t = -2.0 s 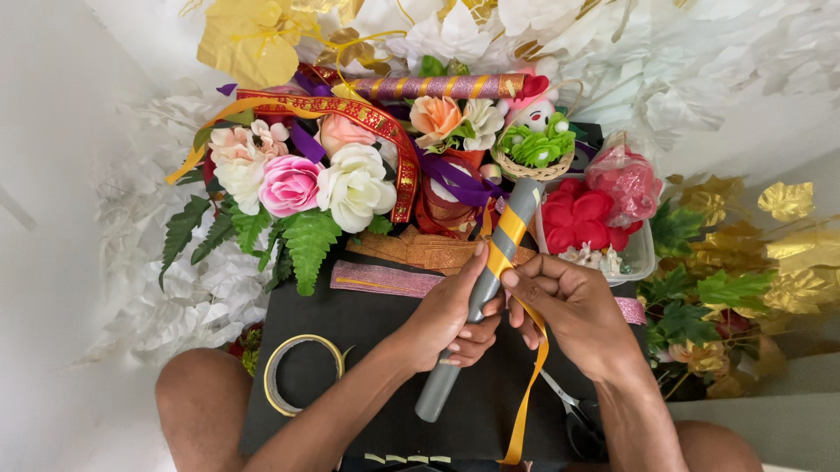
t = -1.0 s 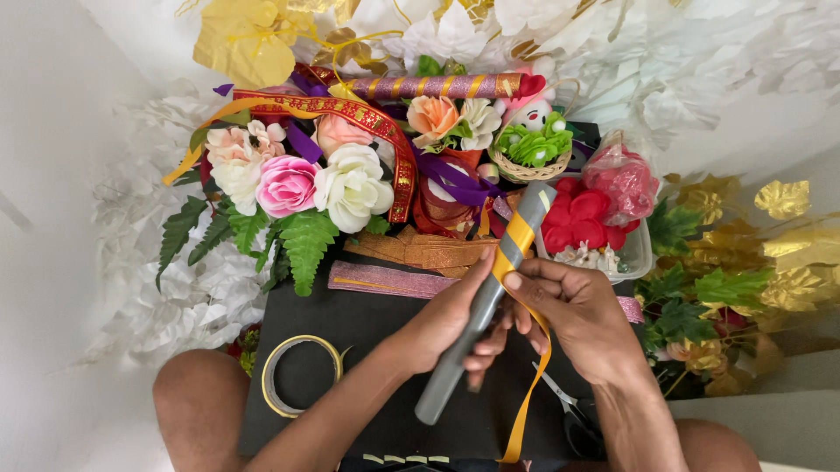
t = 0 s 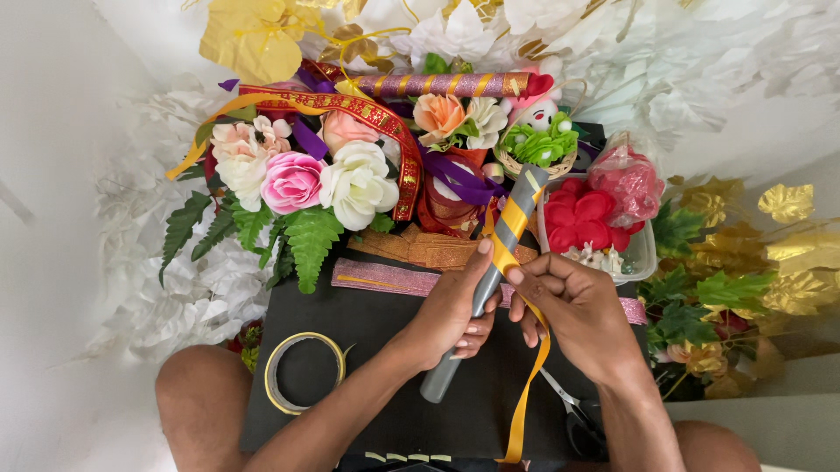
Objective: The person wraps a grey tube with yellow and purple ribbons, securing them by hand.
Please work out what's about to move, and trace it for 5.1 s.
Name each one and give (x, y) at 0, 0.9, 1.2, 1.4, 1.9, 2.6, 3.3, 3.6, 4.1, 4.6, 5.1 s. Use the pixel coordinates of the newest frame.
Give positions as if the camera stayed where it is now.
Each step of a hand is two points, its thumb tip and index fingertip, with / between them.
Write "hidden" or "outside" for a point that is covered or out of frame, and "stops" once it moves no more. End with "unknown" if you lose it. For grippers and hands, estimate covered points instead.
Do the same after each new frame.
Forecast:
grey tube: (486, 285) (486, 292) (486, 295) (490, 297) (495, 287) (486, 281) (488, 287) (488, 288) (490, 293) (503, 284) (494, 277)
left hand: (484, 238)/(491, 310) (484, 240)/(487, 315) (484, 241)/(487, 317) (493, 239)/(502, 322) (497, 249)/(508, 314) (492, 244)/(486, 306) (488, 240)/(495, 310) (488, 242)/(495, 312) (486, 242)/(492, 318) (500, 246)/(514, 320) (493, 245)/(497, 310)

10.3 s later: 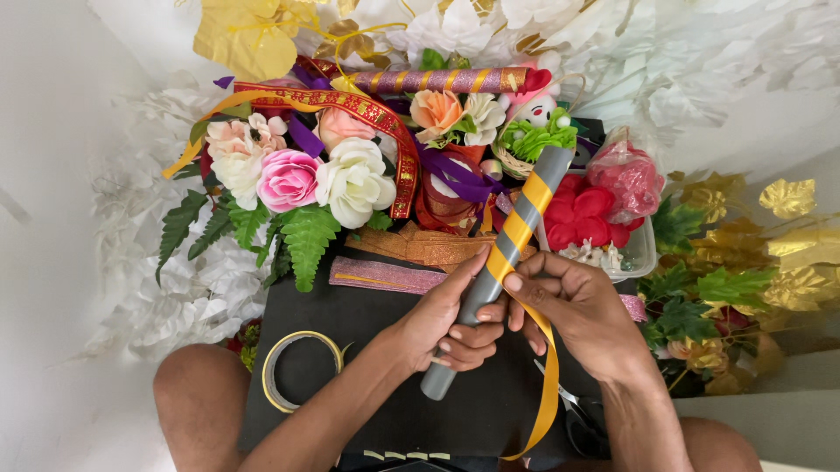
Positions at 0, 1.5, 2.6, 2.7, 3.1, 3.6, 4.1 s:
grey tube: (496, 271) (495, 251) (499, 255) (498, 257) (500, 261) (502, 268) (517, 252)
left hand: (481, 240)/(484, 316) (484, 238)/(490, 306) (481, 235)/(491, 309) (480, 235)/(491, 310) (479, 235)/(486, 313) (486, 238)/(491, 319) (494, 245)/(506, 312)
right hand: (507, 282)/(501, 286) (513, 273)/(502, 279) (508, 271)/(505, 288) (507, 272)/(503, 288) (506, 276)/(501, 283) (509, 281)/(495, 278) (516, 268)/(506, 269)

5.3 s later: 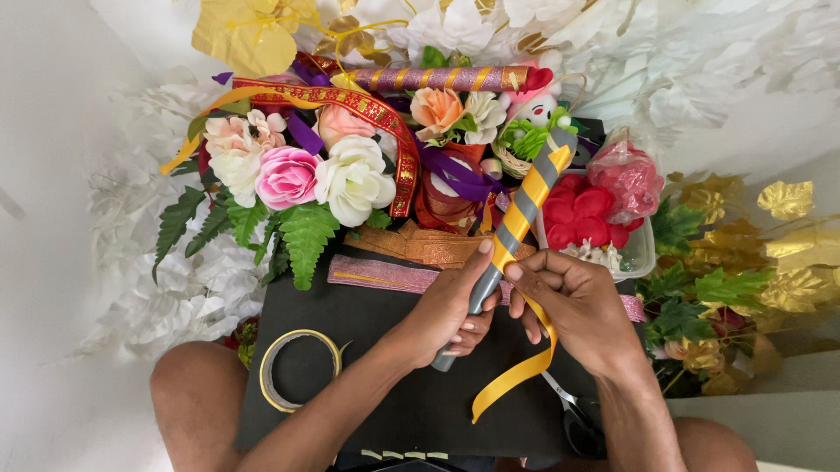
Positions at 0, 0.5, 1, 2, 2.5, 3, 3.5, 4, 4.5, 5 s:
grey tube: (504, 249) (507, 252) (509, 257) (512, 247) (503, 240) (506, 243) (506, 247) (509, 253) (515, 248) (518, 236)
yellow satin ribbon: (532, 305) (533, 306) (533, 309) (530, 302) (503, 260) (501, 260) (500, 261) (499, 267) (504, 262) (506, 258)
left hand: (488, 237)/(489, 308) (488, 240)/(489, 313) (486, 241)/(488, 316) (494, 250)/(497, 311) (484, 238)/(488, 304) (484, 239)/(489, 309) (482, 238)/(486, 310) (481, 240)/(484, 315) (492, 239)/(511, 314) (492, 249)/(496, 311)

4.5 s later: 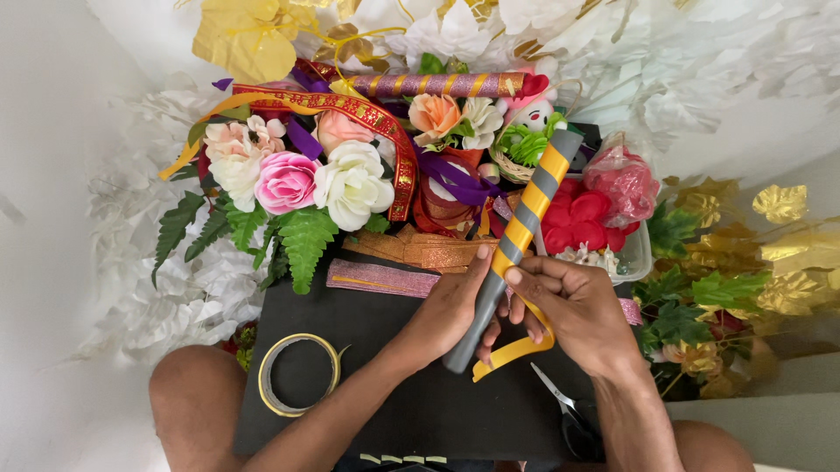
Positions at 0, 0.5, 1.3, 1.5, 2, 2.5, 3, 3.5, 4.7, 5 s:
grey tube: (512, 250) (515, 239) (502, 233) (500, 233) (502, 241) (507, 244) (511, 248) (523, 229) (507, 217) (507, 220)
left hand: (489, 242)/(508, 316) (490, 252)/(494, 314) (475, 237)/(483, 305) (474, 236)/(483, 306) (472, 237)/(484, 311) (472, 239)/(480, 318) (476, 243)/(484, 325) (493, 253)/(505, 321) (472, 236)/(485, 307) (470, 237)/(483, 308)

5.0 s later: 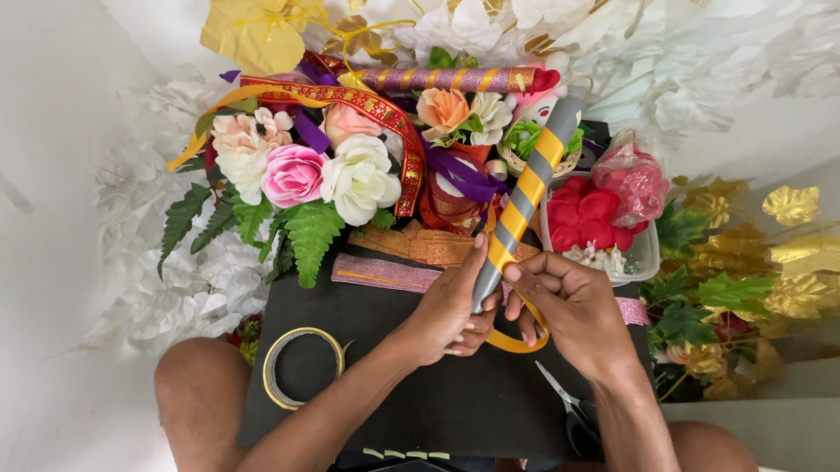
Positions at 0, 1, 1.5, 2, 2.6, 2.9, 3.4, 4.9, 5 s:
grey tube: (516, 218) (518, 220) (521, 223) (526, 225) (528, 233) (534, 219) (517, 212) (522, 226) (522, 227)
left hand: (478, 234)/(489, 306) (480, 235)/(488, 310) (481, 237)/(487, 311) (482, 237)/(483, 315) (500, 237)/(517, 315) (498, 248)/(504, 314) (484, 236)/(485, 304) (484, 240)/(483, 316) (486, 241)/(488, 318)

